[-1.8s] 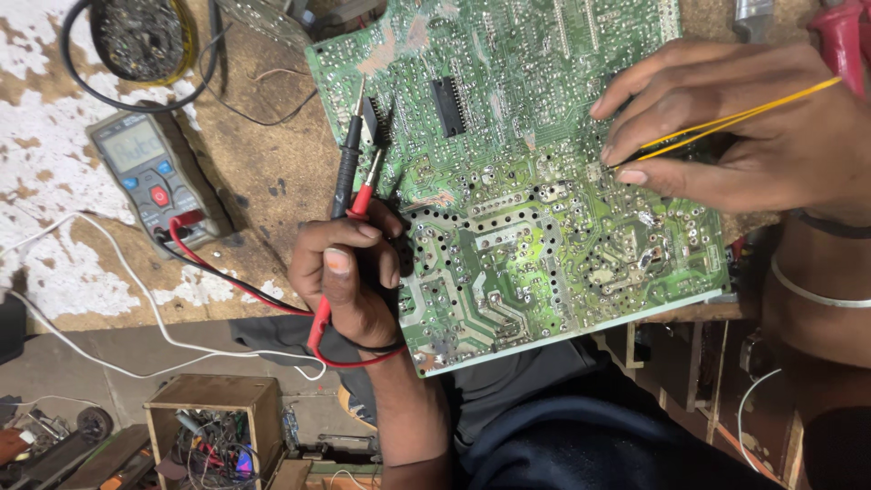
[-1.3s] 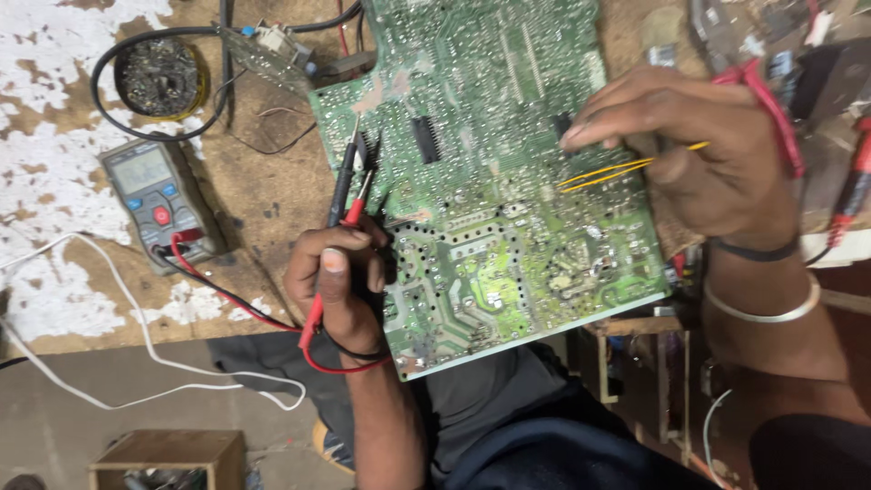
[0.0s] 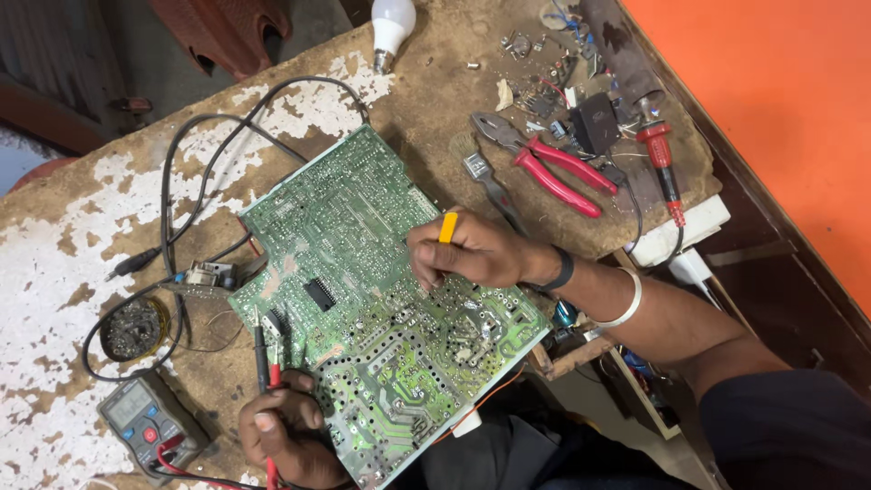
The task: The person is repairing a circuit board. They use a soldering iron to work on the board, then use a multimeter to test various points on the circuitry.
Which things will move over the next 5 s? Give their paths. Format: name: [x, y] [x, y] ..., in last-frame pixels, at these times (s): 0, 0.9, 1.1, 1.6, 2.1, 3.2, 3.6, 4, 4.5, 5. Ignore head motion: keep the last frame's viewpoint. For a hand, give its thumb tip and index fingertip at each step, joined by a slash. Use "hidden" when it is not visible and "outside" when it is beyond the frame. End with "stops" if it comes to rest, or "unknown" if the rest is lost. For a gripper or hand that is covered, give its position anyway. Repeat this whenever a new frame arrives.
yellow tweezers: [445, 237] [430, 241] [430, 228] [441, 227] [442, 225] [453, 250] [466, 246] stops
red and black multimeter probes: [268, 373] [256, 371] [254, 372] [244, 372] [251, 369] stops
left hand: [259, 421]/[288, 402] [247, 422]/[273, 398] [249, 421]/[272, 396] [239, 418]/[265, 396] [246, 419]/[270, 398] stops
right hand: [421, 251]/[437, 277] [409, 266]/[401, 255] [408, 257]/[403, 250] [423, 263]/[425, 245] [421, 268]/[427, 245] [421, 283]/[423, 265] [434, 278]/[441, 267] [433, 281]/[444, 271] [427, 286]/[438, 274] [434, 282]/[440, 271]

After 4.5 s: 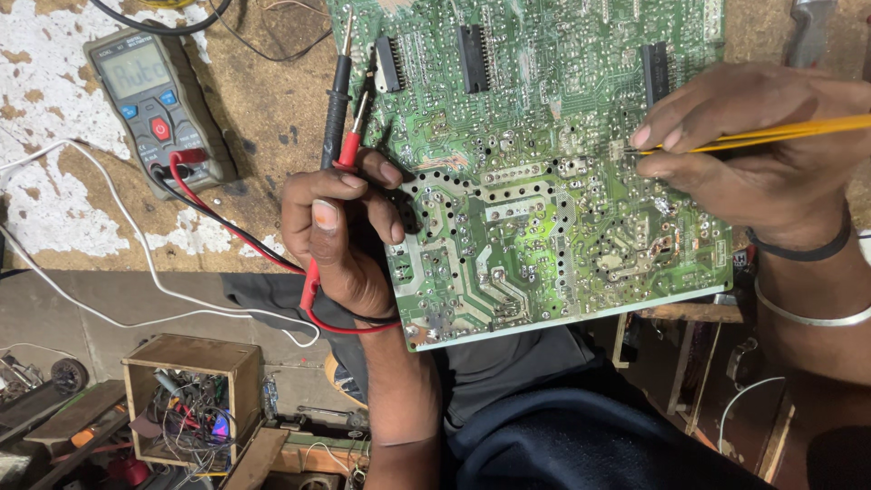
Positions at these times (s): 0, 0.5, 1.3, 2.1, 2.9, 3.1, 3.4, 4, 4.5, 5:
yellow tweezers: [762, 135] [759, 132] [758, 145] [752, 139] [745, 129] [745, 132] [747, 137] [748, 138] [750, 131] [753, 129]
right hand: [637, 151]/[673, 145] [650, 151]/[679, 141] [659, 163]/[669, 142] [638, 161]/[666, 140] [646, 155]/[663, 142] [650, 159]/[666, 145] [649, 161]/[661, 147] [646, 160]/[662, 146] [646, 155]/[658, 140] [645, 145]/[657, 131]

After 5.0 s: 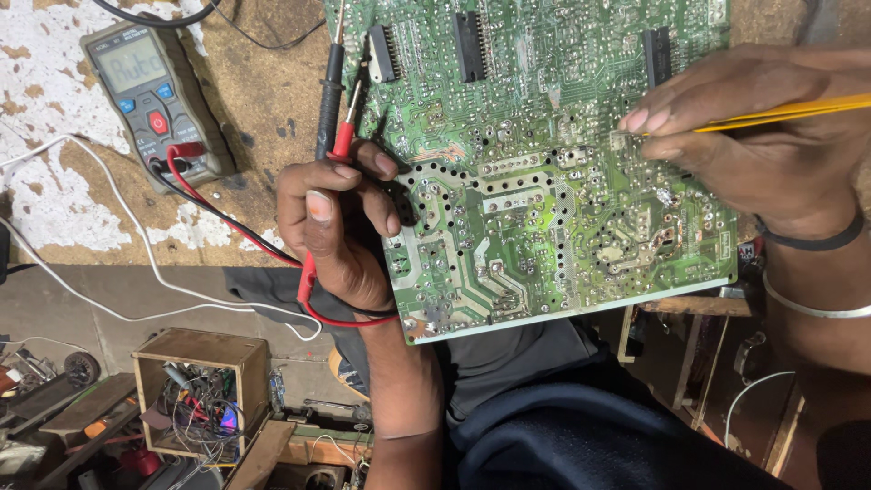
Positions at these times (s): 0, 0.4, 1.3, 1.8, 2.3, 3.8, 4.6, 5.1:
yellow tweezers: [762, 117] [766, 125] [778, 108] [774, 105] [770, 92] [772, 120] [770, 134] [776, 121]
right hand: [650, 135]/[662, 121] [650, 140]/[664, 126] [651, 132]/[662, 117] [648, 129]/[664, 113] [647, 129]/[663, 110] [675, 136]/[658, 133] [673, 162]/[655, 149] [664, 162]/[651, 145]

